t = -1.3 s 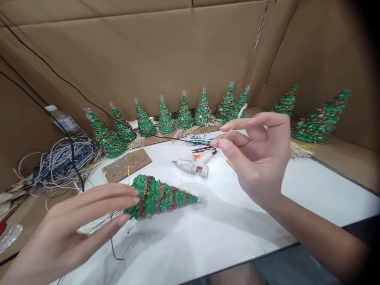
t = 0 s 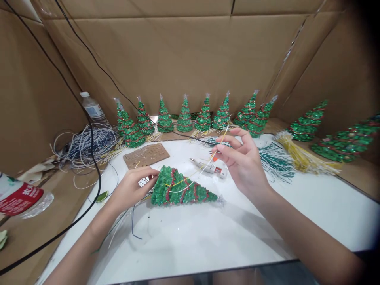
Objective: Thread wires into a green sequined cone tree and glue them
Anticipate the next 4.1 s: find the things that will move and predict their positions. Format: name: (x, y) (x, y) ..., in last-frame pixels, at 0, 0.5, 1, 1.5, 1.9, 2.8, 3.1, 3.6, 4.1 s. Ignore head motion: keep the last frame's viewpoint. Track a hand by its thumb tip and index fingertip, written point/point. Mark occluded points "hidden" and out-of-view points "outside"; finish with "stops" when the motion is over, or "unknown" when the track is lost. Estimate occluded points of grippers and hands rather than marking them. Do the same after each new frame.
yellow and white LED wire: (205, 169) (206, 170) (202, 164) (202, 165) (204, 168) (193, 159) (192, 158) (188, 157) (196, 164)
right hand: (219, 146)/(231, 133) (220, 146)/(231, 134) (218, 142)/(231, 133) (216, 145)/(229, 133) (219, 146)/(231, 132) (206, 134)/(217, 118) (193, 130)/(198, 119) (164, 171)/(168, 181) (176, 183)/(171, 184)

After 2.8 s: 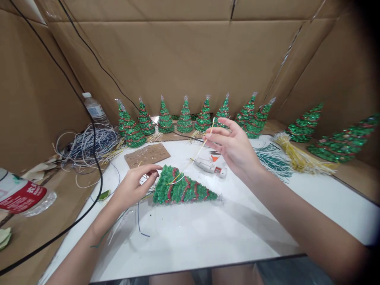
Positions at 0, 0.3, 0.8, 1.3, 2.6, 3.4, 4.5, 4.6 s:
yellow and white LED wire: (195, 158) (193, 158) (189, 157) (197, 163) (200, 180) (212, 188) (202, 176) (200, 174)
left hand: (157, 174)/(162, 171) (158, 174)/(162, 171) (159, 174)/(162, 173) (159, 175)/(162, 175) (161, 183)/(166, 189) (163, 184)/(171, 187) stops
right hand: (207, 134)/(217, 119) (195, 130)/(199, 120) (167, 170)/(170, 179) (178, 181)/(173, 182) (172, 189)/(174, 184) (175, 184)/(166, 182) (169, 187)/(158, 176) (169, 187)/(158, 176)

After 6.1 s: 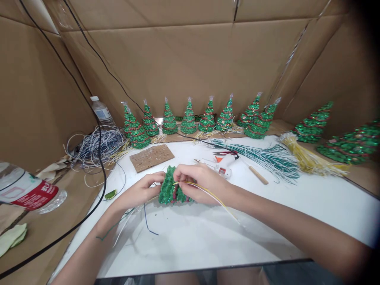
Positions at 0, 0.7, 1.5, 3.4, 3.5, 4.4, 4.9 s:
yellow and white LED wire: (213, 196) (213, 184) (207, 190) (193, 192) (193, 192) (183, 193) (181, 189)
left hand: (169, 187)/(178, 189) (166, 190)/(168, 192) (172, 187)/(178, 191) (165, 191)/(169, 199) (165, 191)/(171, 198) (165, 190)/(173, 195) (167, 192)/(174, 195)
right hand: (184, 185)/(178, 185) (192, 182)/(189, 180) (196, 188)/(190, 188) (194, 193)/(189, 194) (193, 192)/(187, 195) (189, 194)/(191, 196) (189, 186)/(188, 191)

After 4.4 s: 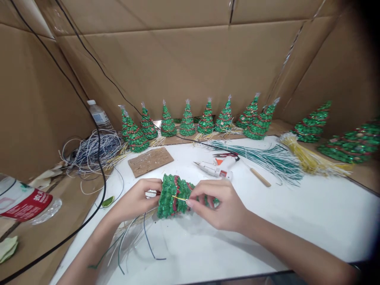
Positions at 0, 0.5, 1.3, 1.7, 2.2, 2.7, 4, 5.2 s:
left hand: (164, 196)/(173, 202) (166, 198)/(174, 202) (169, 201)/(175, 204) (170, 201)/(174, 206) (168, 199)/(175, 202) (169, 203)/(171, 208) (170, 203)/(169, 211) (171, 203)/(168, 212)
right hand: (189, 201)/(192, 203) (189, 193)/(189, 197) (177, 198)/(183, 204) (177, 199)/(179, 202) (183, 204)/(174, 200) (179, 212)/(172, 196) (181, 210)/(172, 197) (230, 164)/(215, 162)

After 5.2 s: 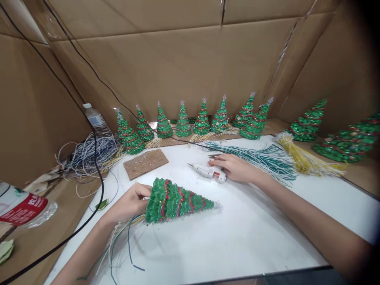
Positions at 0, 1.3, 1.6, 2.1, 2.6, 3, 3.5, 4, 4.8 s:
white hot glue gun: (211, 172) (203, 204) (203, 204) (204, 204) (205, 204) (206, 205) (207, 202) (213, 196) (214, 189)
left hand: (161, 206)/(158, 215) (162, 206)/(154, 218) (162, 205)/(155, 217) (162, 206)/(157, 217) (161, 208)/(157, 215) (154, 202)/(155, 208) (164, 201)/(162, 212) stops
right hand: (224, 166)/(209, 164) (204, 192)/(203, 187) (203, 194)/(202, 187) (202, 197)/(203, 189) (203, 195)/(202, 186) (204, 192)/(202, 184) (205, 191)/(203, 183) (208, 181)/(209, 175) (212, 179)/(211, 173)

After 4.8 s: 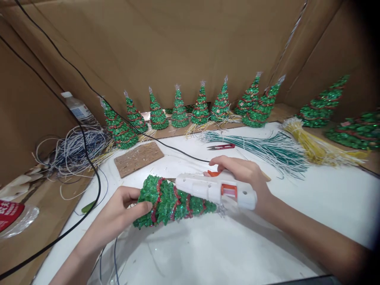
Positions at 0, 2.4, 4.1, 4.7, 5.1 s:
green sequined cone tree: (170, 203) (164, 201) hidden (163, 205) (162, 205)
white hot glue gun: (217, 189) (204, 236) (216, 174) (207, 174) (202, 171)
left hand: (155, 204)/(152, 216) (146, 202)/(138, 222) unknown
right hand: (213, 177)/(212, 169) (215, 192)/(204, 188) (226, 169)/(220, 156) (229, 169)/(213, 157) (223, 169)/(209, 158)

